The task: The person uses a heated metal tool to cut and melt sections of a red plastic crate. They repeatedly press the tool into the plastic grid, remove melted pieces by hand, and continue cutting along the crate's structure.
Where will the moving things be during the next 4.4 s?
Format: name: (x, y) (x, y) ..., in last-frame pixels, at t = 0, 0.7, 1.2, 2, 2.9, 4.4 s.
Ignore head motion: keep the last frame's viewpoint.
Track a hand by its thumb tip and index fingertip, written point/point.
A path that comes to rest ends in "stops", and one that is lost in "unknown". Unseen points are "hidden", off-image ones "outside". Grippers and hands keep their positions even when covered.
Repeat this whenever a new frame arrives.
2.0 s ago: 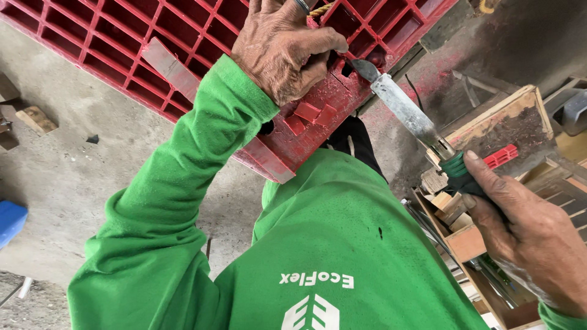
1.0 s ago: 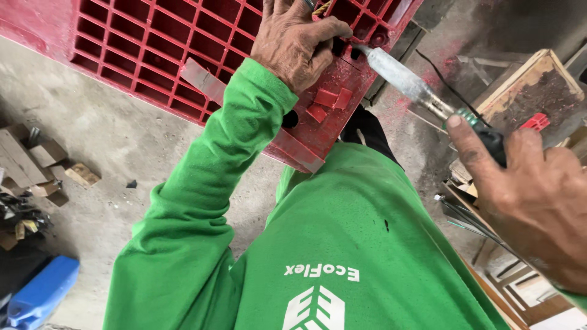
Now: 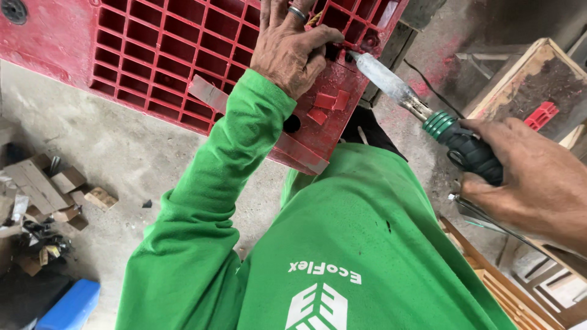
soldering iron with green and black handle: (426, 115) (427, 135) (403, 155) (397, 157) (387, 159) (409, 171)
left hand: (320, 53)/(337, 31) (328, 66)/(346, 38) (335, 64)/(353, 48) (300, 44)/(324, 16) (311, 55)/(336, 25) (304, 47)/(330, 24)
right hand: (465, 183)/(467, 127) (453, 196)/(466, 144) (410, 218)/(431, 180) (404, 213)/(428, 185) (393, 219)/(421, 193) (398, 232)/(419, 221)

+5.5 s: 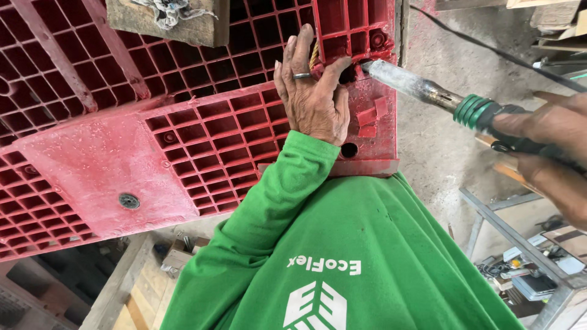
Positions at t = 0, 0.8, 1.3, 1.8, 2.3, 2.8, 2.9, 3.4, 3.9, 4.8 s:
soldering iron with green and black handle: (460, 105) (532, 117) (478, 115) (489, 120) (485, 114) (451, 112) (449, 102) (545, 80) outside hidden
small dark marking tool: hidden hidden hidden hidden hidden (282, 27) (284, 22) (280, 25) (265, 2) (265, 55)
left hand: (339, 88)/(347, 61) (337, 84)/(343, 58) (344, 82)/(353, 57) (328, 79)/(340, 51) (323, 76)/(339, 48) (281, 36)/(280, 22) (285, 35)/(282, 29) (287, 35)/(281, 27) (275, 4)/(265, 6) (274, 39)/(268, 50)
right hand: (524, 160)/(509, 122) (540, 189)/(555, 165) (521, 175)/(528, 145) (530, 173)/(536, 149) (527, 155)/(535, 117) (489, 142)/(476, 104) (492, 133)/(480, 96) (558, 150)/(543, 120) outside unknown

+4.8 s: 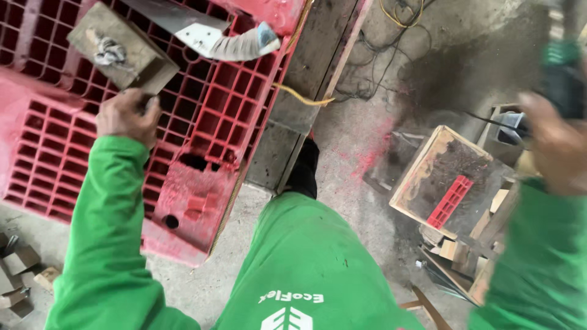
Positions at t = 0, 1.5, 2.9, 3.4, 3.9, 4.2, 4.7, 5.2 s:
soldering iron with green and black handle: (559, 50) (322, 6) (186, 235) hidden hidden hidden hidden hidden
flat steel ruler: (160, 242) (160, 242) (202, 244) (214, 227) (216, 220) (219, 217) stops
small dark marking tool: (143, 104) (267, 226) (207, 251) (172, 236) (173, 225) (175, 223) (181, 217) (187, 210)
left hand: (155, 98)/(150, 103) (264, 218)/(258, 217) (198, 285)/(203, 280) (208, 266)/(199, 264) (213, 261)/(199, 262) (223, 250)/(202, 256) (215, 252)/(201, 254) (219, 244)/(209, 244)
right hand: (530, 106)/(579, 68) (298, 27)/outside (207, 251)/(198, 253) (176, 240)/(166, 244) (181, 234)/(172, 236) (183, 232)/(175, 233) (186, 229)/(177, 229) (190, 220)/(181, 222)

